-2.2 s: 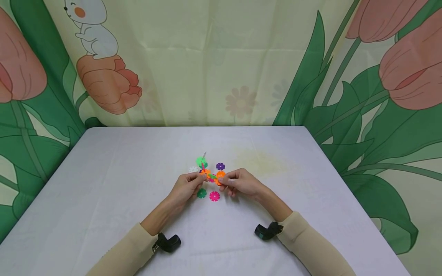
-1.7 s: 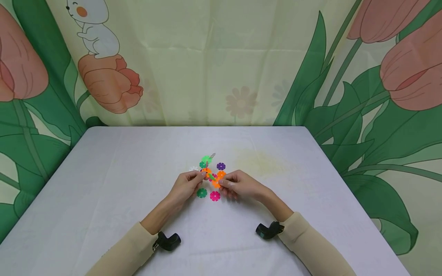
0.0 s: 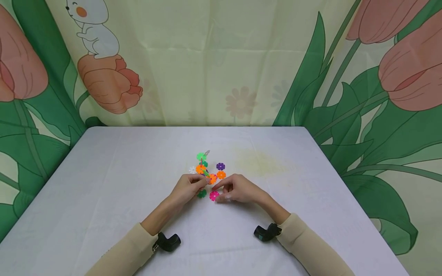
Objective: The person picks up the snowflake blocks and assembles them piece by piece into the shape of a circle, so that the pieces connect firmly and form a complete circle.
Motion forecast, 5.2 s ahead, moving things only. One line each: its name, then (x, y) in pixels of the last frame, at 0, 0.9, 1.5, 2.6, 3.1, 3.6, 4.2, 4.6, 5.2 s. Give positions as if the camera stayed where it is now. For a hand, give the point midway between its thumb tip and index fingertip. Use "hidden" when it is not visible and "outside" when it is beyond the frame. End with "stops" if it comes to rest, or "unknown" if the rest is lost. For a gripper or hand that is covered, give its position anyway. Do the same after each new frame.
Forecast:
pink snowflake block: (214, 196) (218, 196) (219, 191) (224, 183) (221, 179) stops
right hand: (216, 197) (221, 199) (219, 194) (226, 188) (224, 184) stops

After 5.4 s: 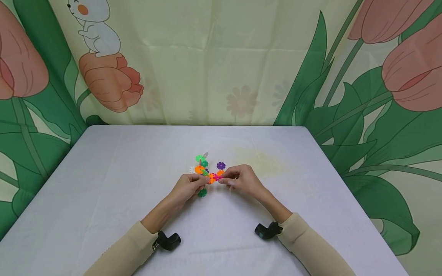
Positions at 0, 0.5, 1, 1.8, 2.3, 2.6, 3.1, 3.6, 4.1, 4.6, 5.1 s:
multicolored snowflake block chain: (200, 169) (199, 167) (194, 163) (193, 162) (193, 162) (194, 162) (195, 163) stops
orange snowflake block: (212, 179) (210, 177) (205, 171) (204, 171) (204, 171) (205, 170) (206, 173) stops
pink snowflake block: (218, 178) (217, 177) (212, 170) (211, 170) (210, 170) (211, 170) (212, 173) (213, 174) stops
teal green snowflake block: (202, 192) (202, 192) (202, 192) (202, 191) (207, 193) (212, 188) (224, 173) (223, 174) (222, 174) stops
left hand: (210, 183) (210, 181) (204, 175) (203, 175) (203, 174) (204, 175) (204, 178) (205, 179) stops
right hand: (222, 183) (222, 180) (213, 190) (203, 194) (210, 194) (217, 192) (228, 176) (227, 177) (226, 177) stops

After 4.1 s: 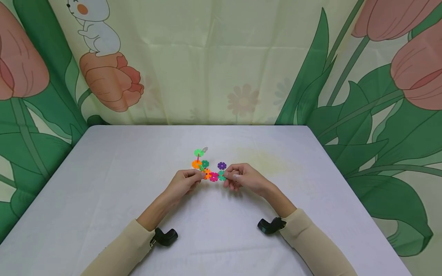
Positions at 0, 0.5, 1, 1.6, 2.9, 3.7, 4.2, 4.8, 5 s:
multicolored snowflake block chain: (198, 164) (198, 165) (197, 167) (197, 166) (195, 157) stops
orange snowflake block: (208, 174) (208, 175) (208, 176) (208, 176) (198, 169) stops
pink snowflake block: (214, 175) (214, 176) (214, 177) (214, 177) (205, 172) stops
teal green snowflake block: (222, 176) (222, 177) (221, 179) (220, 179) (212, 176) stops
right hand: (226, 178) (226, 180) (226, 182) (226, 182) (216, 181) (224, 175) (226, 177) stops

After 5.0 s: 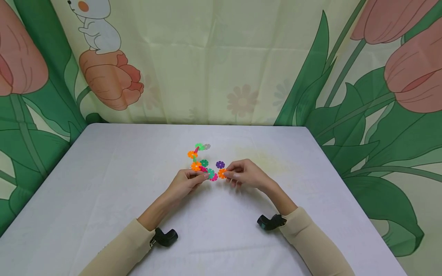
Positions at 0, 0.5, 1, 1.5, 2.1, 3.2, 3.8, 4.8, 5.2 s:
multicolored snowflake block chain: (193, 156) (193, 155) (193, 156) (194, 157) (196, 157) (203, 154) (205, 152) (203, 148) (203, 148)
orange snowflake block: (222, 173) (220, 175) (218, 175) (219, 175) (218, 176) (216, 176) (214, 175) (211, 173) (211, 172)
right hand: (227, 177) (224, 179) (223, 179) (223, 178) (223, 179) (220, 182) (218, 181) (222, 165) (223, 167)

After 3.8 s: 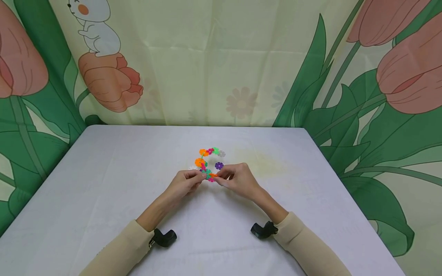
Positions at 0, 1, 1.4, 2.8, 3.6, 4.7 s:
purple snowflake block: (219, 166) (219, 164) (220, 167) (221, 174) (219, 176) (218, 179)
right hand: (217, 181) (221, 166) (222, 168) (224, 178) (221, 182) (222, 186)

